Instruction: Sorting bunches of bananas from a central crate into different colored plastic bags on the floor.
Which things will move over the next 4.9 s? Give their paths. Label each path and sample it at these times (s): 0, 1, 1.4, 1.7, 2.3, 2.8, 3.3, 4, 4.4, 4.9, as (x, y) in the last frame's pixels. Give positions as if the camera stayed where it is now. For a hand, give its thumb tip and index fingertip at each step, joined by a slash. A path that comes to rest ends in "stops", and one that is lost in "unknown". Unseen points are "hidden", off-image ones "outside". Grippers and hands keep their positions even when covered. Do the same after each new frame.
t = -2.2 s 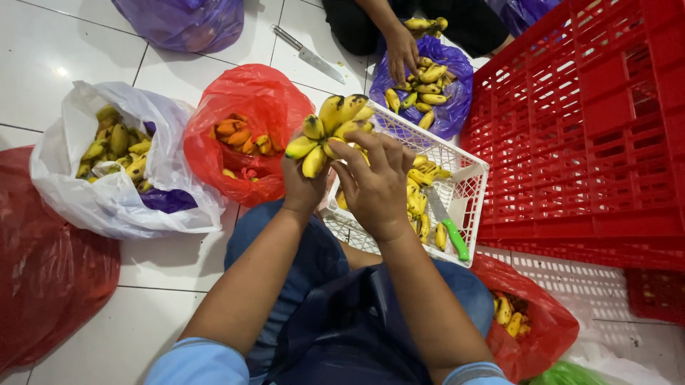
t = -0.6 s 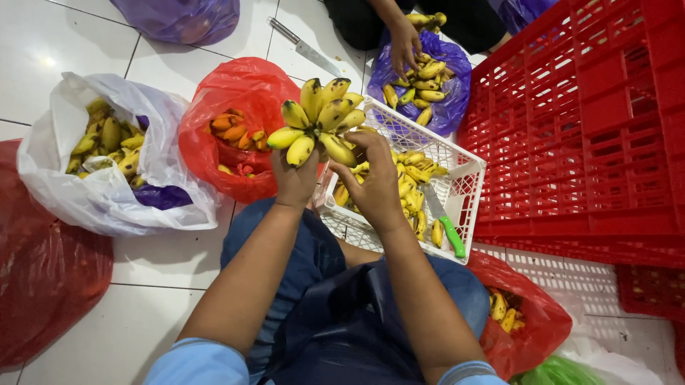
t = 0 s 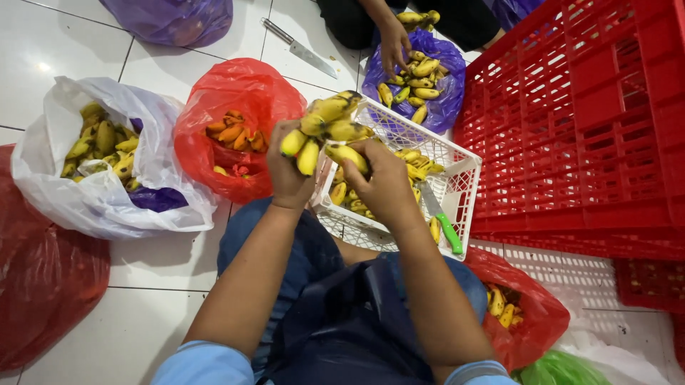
bunch of small yellow bananas: (321, 126) (291, 117) (301, 119) (309, 118) (309, 112) (309, 111) (321, 117) (309, 111) (303, 109) (303, 112)
small yellow banana: (348, 157) (400, 196) hidden hidden hidden hidden hidden hidden hidden hidden
small yellow banana: hidden (270, 143) (280, 142) (293, 145) (324, 130) (327, 137) (333, 150) (340, 155) (337, 153) (331, 159)
left hand: (328, 143)/(303, 125) (301, 138)/(281, 126) (314, 139)/(304, 135) (321, 142)/(301, 140) (318, 145)/(302, 135) (312, 142)/(302, 139) (314, 143)/(305, 133) (297, 127)/(302, 127) (291, 125)/(296, 121) (298, 134)/(294, 124)
right hand: (344, 164)/(348, 150) (410, 189)/(406, 171) (415, 177)/(428, 162) (341, 165)/(332, 165) (319, 132)/(325, 113) (342, 137)/(341, 132) (323, 158)/(344, 158) (367, 162)/(372, 150) (348, 165)/(355, 157) (335, 168)/(343, 164)

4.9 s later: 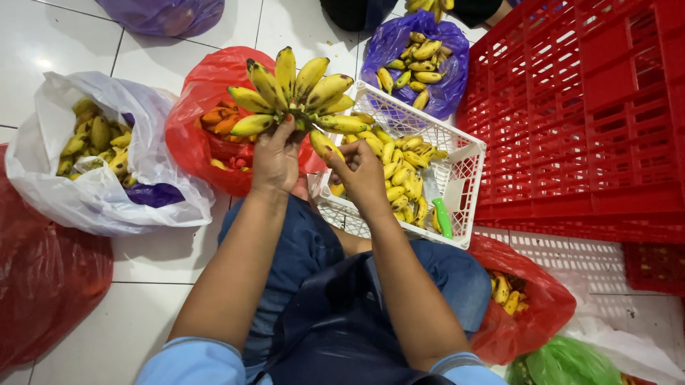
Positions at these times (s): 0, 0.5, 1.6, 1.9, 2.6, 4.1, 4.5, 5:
bunch of small yellow bananas: (293, 98) (299, 97) (268, 91) (296, 94) (309, 99) (293, 96) (300, 101) (294, 116)
small yellow banana: (325, 147) (331, 146) (382, 162) hidden hidden hidden hidden hidden
small yellow banana: (341, 124) (343, 121) (316, 104) (341, 127) (345, 148) (412, 163) hidden hidden
small yellow banana: hidden hidden hidden hidden hidden (335, 119) (350, 138) (345, 165)
left hand: (290, 121)/(286, 112) (303, 123)/(285, 105) (257, 107)/(266, 103) (282, 116)/(291, 108) (306, 129)/(295, 111) (284, 120)/(287, 111) (285, 128)/(293, 118) (278, 133)/(295, 122)
right hand: (329, 155)/(338, 151) (320, 158)/(343, 150) (381, 166)/(392, 165) (373, 152)/(376, 140) (333, 161)/(359, 156) (417, 170)/(420, 164) (386, 160)/(385, 148) (346, 175)/(358, 153)

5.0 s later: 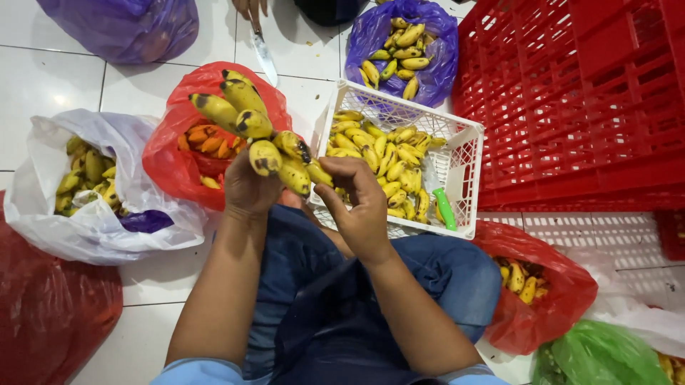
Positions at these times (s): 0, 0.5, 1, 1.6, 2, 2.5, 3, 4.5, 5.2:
bunch of small yellow bananas: (257, 130) (264, 126) (283, 116) (289, 119) (286, 116) (290, 115) (262, 108) (294, 122) (292, 121)
small yellow banana: (317, 173) (312, 172) (331, 153) (325, 157) (333, 149) (337, 149) (393, 167) hidden hidden
left hand: (250, 148)/(265, 135) (260, 147)/(269, 142) (281, 143)/(281, 128) (300, 151)/(283, 130) (289, 147)/(278, 130) (288, 145)/(285, 132) (257, 134)/(264, 122) (302, 153)/(288, 133) (293, 149)/(288, 131)
right hand: (312, 186)/(322, 161) (300, 182)/(316, 156) (323, 159)/(346, 145) (311, 165)/(335, 156) (328, 154)/(345, 147) (348, 153)/(345, 144) (382, 162)/(387, 148) (317, 178)/(337, 161) (353, 159)/(349, 148)

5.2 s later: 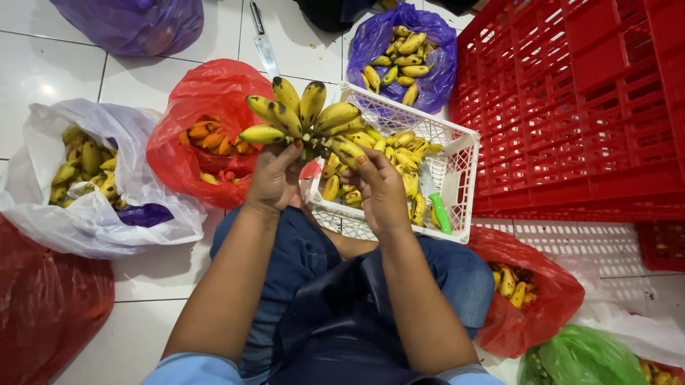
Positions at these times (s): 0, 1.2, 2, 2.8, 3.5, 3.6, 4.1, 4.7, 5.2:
bunch of small yellow bananas: (303, 120) (285, 117) (389, 168) (551, 298) (526, 308) (537, 304) (541, 300) stops
red plastic bag of bananas: (523, 291) (523, 291) (523, 291) (521, 280) (528, 295) (530, 295) (530, 293) (534, 291) (543, 279)
left hand: (302, 147)/(297, 130) (278, 139)/(280, 131) (373, 187)/(376, 179) (542, 306)/(531, 304) (532, 312)/(513, 310) (548, 312)/(523, 303) (513, 271)/(514, 259) (524, 262)/(546, 239) (534, 285)/(556, 275)
right hand: (363, 159)/(358, 149) (418, 181)/(420, 184) (539, 298)/(531, 297) (542, 326)/(517, 344) (562, 344)/(550, 358) (564, 344)/(575, 352) (571, 345)/(592, 341) (573, 315)/(585, 322) (538, 292)/(546, 296)

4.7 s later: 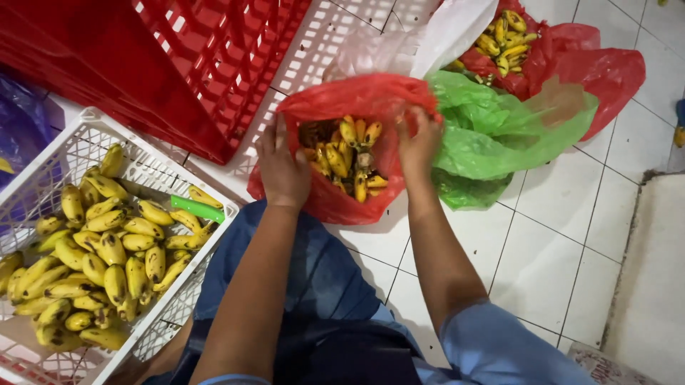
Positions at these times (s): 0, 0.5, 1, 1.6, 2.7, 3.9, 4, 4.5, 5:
bunch of small yellow bananas: (356, 148) (353, 144) (367, 154) (357, 166) (347, 171) (356, 180) (355, 181) (352, 172) (342, 164)
red plastic bag of bananas: (346, 148) (329, 146) (329, 155) stops
left hand: (299, 154)/(282, 116) (326, 165)/(324, 139) (351, 162)/(336, 123) (352, 165)/(347, 152) (353, 197)/(345, 183) (351, 186)/(342, 172) (351, 185)/(343, 171) (349, 183)/(339, 168) (335, 171)/(324, 164)
right hand: (394, 120)/(409, 109) (355, 136)/(366, 126) (375, 160)/(372, 142) (366, 172)/(366, 154) (342, 157)/(345, 141) (370, 186)/(369, 161) (370, 187)/(368, 161) (366, 162)/(371, 141) (361, 178)/(370, 163)

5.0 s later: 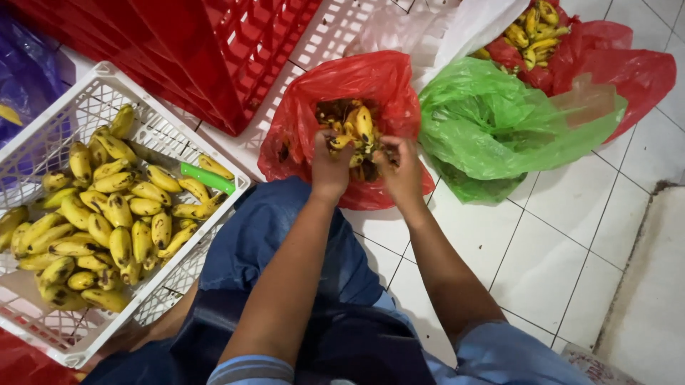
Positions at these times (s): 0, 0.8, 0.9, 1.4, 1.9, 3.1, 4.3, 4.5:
bunch of small yellow bananas: (355, 137) (368, 156) (367, 157) (366, 159) (364, 157) (364, 134) (379, 145) (365, 147)
handful of three small bananas: hidden hidden hidden hidden hidden (357, 157) (288, 145) (273, 167)
left hand: (348, 142)/(337, 135) (366, 164)/(361, 158) (363, 162)/(357, 158) (359, 166)/(356, 165) (364, 162)/(355, 158) (374, 160)/(351, 156) (301, 126)/(297, 127) (248, 138)/(291, 140)
right hand: (373, 151)/(383, 138) (389, 164)/(385, 149) (388, 164)/(383, 150) (385, 164)/(379, 152) (381, 166)/(377, 152) (370, 151)/(373, 136) (385, 150)/(389, 138) (375, 157)/(377, 145)

